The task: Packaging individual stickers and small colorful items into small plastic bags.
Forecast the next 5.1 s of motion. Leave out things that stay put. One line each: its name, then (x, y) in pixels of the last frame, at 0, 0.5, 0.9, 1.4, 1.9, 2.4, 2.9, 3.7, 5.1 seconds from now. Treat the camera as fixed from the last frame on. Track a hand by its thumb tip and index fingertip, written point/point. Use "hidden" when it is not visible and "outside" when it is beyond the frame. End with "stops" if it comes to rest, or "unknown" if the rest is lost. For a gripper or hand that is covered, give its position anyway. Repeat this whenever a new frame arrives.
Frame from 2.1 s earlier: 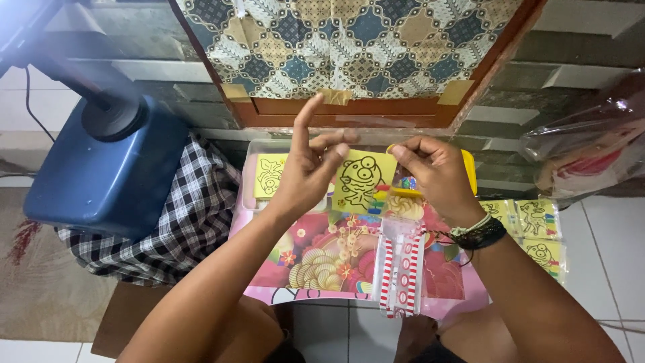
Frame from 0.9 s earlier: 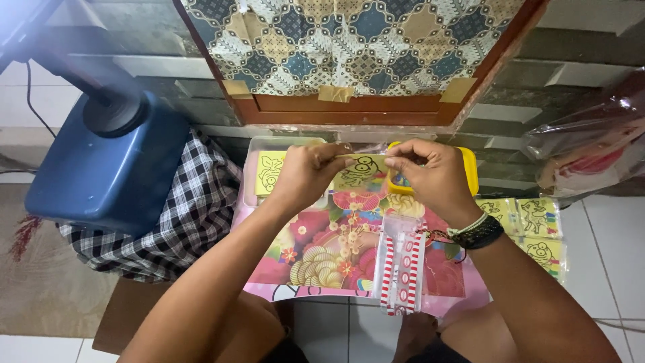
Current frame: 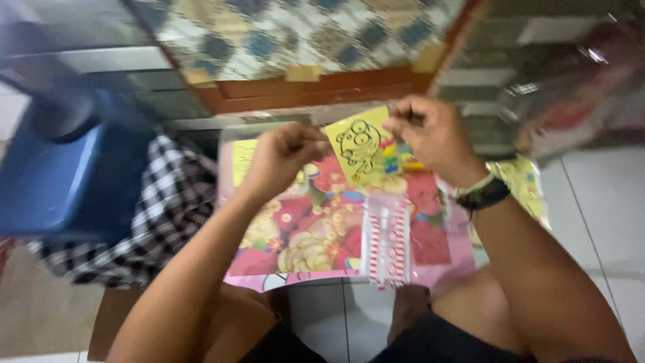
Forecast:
clear bag packed with yellow sticker and colorful pieces: (364, 147) (541, 198) (537, 246) (531, 242) (523, 214) stops
small clear plastic bag: hidden hidden hidden hidden hidden hidden hidden (368, 185) (388, 175)
left hand: (325, 147)/(323, 144) (300, 166)/(303, 158) (256, 168)/(263, 165) (280, 179)/(287, 173) (300, 171)/(303, 162) (298, 188)/(303, 173) (294, 186)/(299, 168) (353, 183)/(357, 151) (348, 148)/(352, 154)
right hand: (388, 125)/(391, 124) (556, 185)/(561, 186) (558, 245)/(555, 243) (548, 238)/(548, 235) (527, 198)/(530, 193) (393, 184)/(396, 185) (391, 197)/(390, 192) (379, 167)/(372, 169) (394, 146)/(392, 143)

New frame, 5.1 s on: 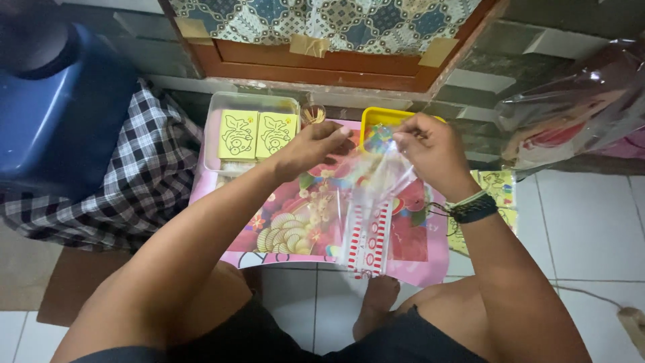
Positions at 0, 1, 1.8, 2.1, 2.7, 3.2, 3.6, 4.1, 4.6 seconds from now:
small clear plastic bag: (386, 166) (374, 163) (391, 144) (359, 147) (334, 125) (330, 140) (335, 140) (333, 126) (309, 145)
small clear plastic bag: (361, 197) (338, 202) (328, 215) stops
left hand: (350, 132)/(350, 139) (344, 182)/(351, 170) (308, 162)/(314, 153) (348, 156)/(357, 144) (319, 133)/(318, 119) (320, 143)/(321, 125) (315, 118)/(334, 97) (321, 125)/(318, 95) (300, 141)/(311, 129)
right hand: (397, 137)/(396, 134) (392, 135)/(391, 131) (411, 126)/(407, 122) (371, 130)/(367, 127) (351, 128)/(349, 115) (340, 140)/(336, 133) (354, 139)/(340, 140) (353, 137)/(336, 130) (322, 148)/(318, 145)

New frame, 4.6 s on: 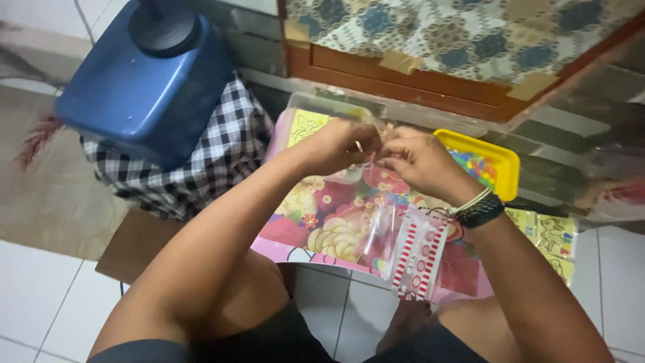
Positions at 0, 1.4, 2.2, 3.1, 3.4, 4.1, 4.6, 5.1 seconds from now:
small clear plastic bag: (369, 161) hidden (390, 170) (394, 172) (397, 175) (398, 175) (401, 163) (405, 158)
yellow fish sticker card: hidden (377, 112) (470, 135) (452, 151) (450, 154) (452, 157) (429, 156) (439, 153)
left hand: (361, 156)/(374, 146) (286, 141)/(289, 131) (378, 153)/(384, 148) (384, 158)/(403, 132) (386, 162)/(406, 137) (391, 158)/(407, 141) (406, 164)/(421, 133) (399, 171)/(408, 145)
right hand: (382, 166)/(378, 162) (413, 107)/(416, 101) (481, 133)/(477, 136) (474, 141)/(477, 149) (478, 143)/(481, 147) (478, 148)/(468, 147) (429, 143)/(439, 139) (443, 138)/(449, 137)

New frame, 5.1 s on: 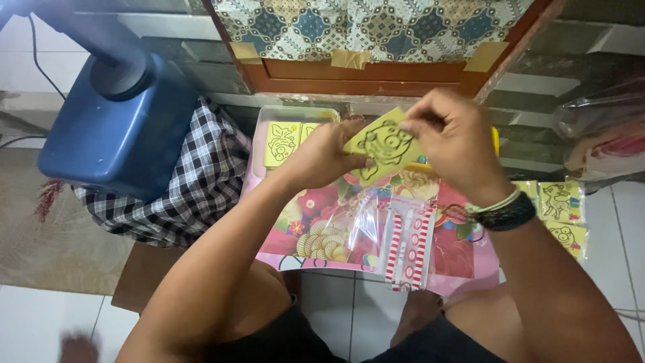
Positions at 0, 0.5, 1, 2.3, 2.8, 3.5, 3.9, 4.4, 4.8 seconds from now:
small clear plastic bag: (371, 153) (358, 153) (355, 160) (351, 167) (358, 175) (364, 184) (362, 180) (363, 172) (393, 116)
yellow fish sticker card: (383, 145) (356, 165) (354, 168) (348, 175) (356, 181) (361, 191) (359, 188) (360, 182) (378, 124)
strip of small colorful packets: hidden hidden hidden hidden (414, 125) (410, 148) (371, 175) (368, 163) (364, 152)
left hand: (366, 167)/(372, 140) (375, 155)/(374, 120) (371, 154)/(383, 92) (350, 165)/(355, 138) (357, 168)/(369, 148) (371, 179)/(378, 157) (372, 161)/(372, 151) (370, 147)/(372, 138) (357, 130)/(361, 127)
right hand: (400, 126)/(405, 125) (373, 143)/(373, 135) (391, 153)/(391, 144) (454, 152)/(455, 137) (431, 129)/(428, 122) (389, 159)/(394, 157) (381, 158)/(387, 156) (369, 172)/(378, 168) (406, 116)/(399, 121)

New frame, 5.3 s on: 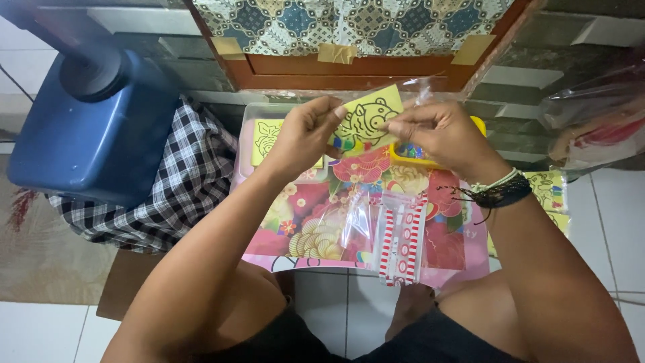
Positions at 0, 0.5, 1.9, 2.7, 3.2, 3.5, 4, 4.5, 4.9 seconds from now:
small clear plastic bag: (377, 116) (365, 116) (316, 107) (321, 103) (355, 116) (374, 128) (386, 112) (374, 112) (356, 76)
yellow fish sticker card: (367, 120) (359, 123) (304, 113) (309, 108) (340, 117) (364, 129) (382, 114) (369, 113) (338, 80)
strip of small colorful packets: (348, 144) (346, 149) hidden hidden hidden hidden (359, 125) (349, 128) (327, 103)
thin wooden stick: hidden hidden hidden (391, 91) (379, 126) hidden hidden hidden hidden
left hand: (342, 108)/(350, 111) (362, 155)/(344, 98) (296, 135)/(291, 109) (301, 134)/(295, 102) (326, 140)/(329, 116) (348, 153)/(351, 127) (366, 134)/(338, 81) (352, 113)/(349, 110) (327, 93)/(324, 87)
right hand: (390, 127)/(387, 131) (385, 108)/(385, 122) (356, 120)/(357, 110) (416, 97)/(412, 93) (395, 136)/(396, 128) (383, 140)/(386, 136) (401, 128)/(401, 124) (389, 128)/(389, 120) (449, 89)/(459, 67)

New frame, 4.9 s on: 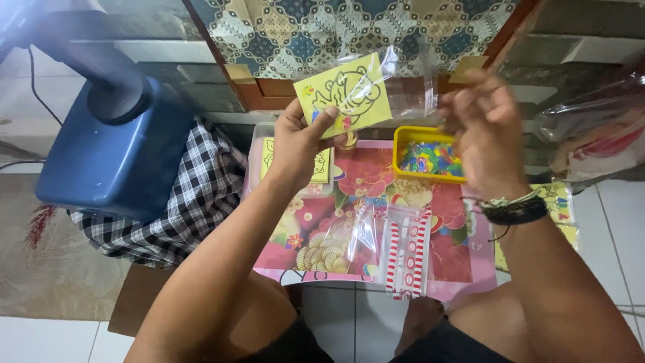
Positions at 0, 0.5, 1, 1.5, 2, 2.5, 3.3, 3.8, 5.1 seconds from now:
small clear plastic bag: (361, 93) (382, 102) (385, 98) (370, 158) (373, 156) (364, 149) (369, 136) (364, 150) (523, 160)
yellow fish sticker card: (344, 97) (368, 107) (372, 107) (370, 163) (373, 168) (361, 161) (367, 150) (363, 151) (522, 159)
strip of small colorful packets: (334, 119) (360, 135) (368, 135) (381, 180) (381, 185) (369, 174) (376, 170) (375, 162) (541, 182)
left hand: (334, 109)/(330, 104) (348, 118)/(339, 108) (352, 123)/(340, 119) (368, 136)/(359, 132) (356, 131)/(352, 104) (347, 125)/(344, 92) (356, 129)/(364, 107) (354, 144)/(359, 125) (355, 145)/(359, 134)
right hand: (450, 102)/(459, 81) (437, 105)/(427, 109) (442, 100)/(435, 102) (394, 140)/(391, 138) (400, 127)/(396, 124) (391, 137)/(396, 118) (399, 129)/(420, 89) (390, 142)/(393, 125) (555, 161)/(557, 155)

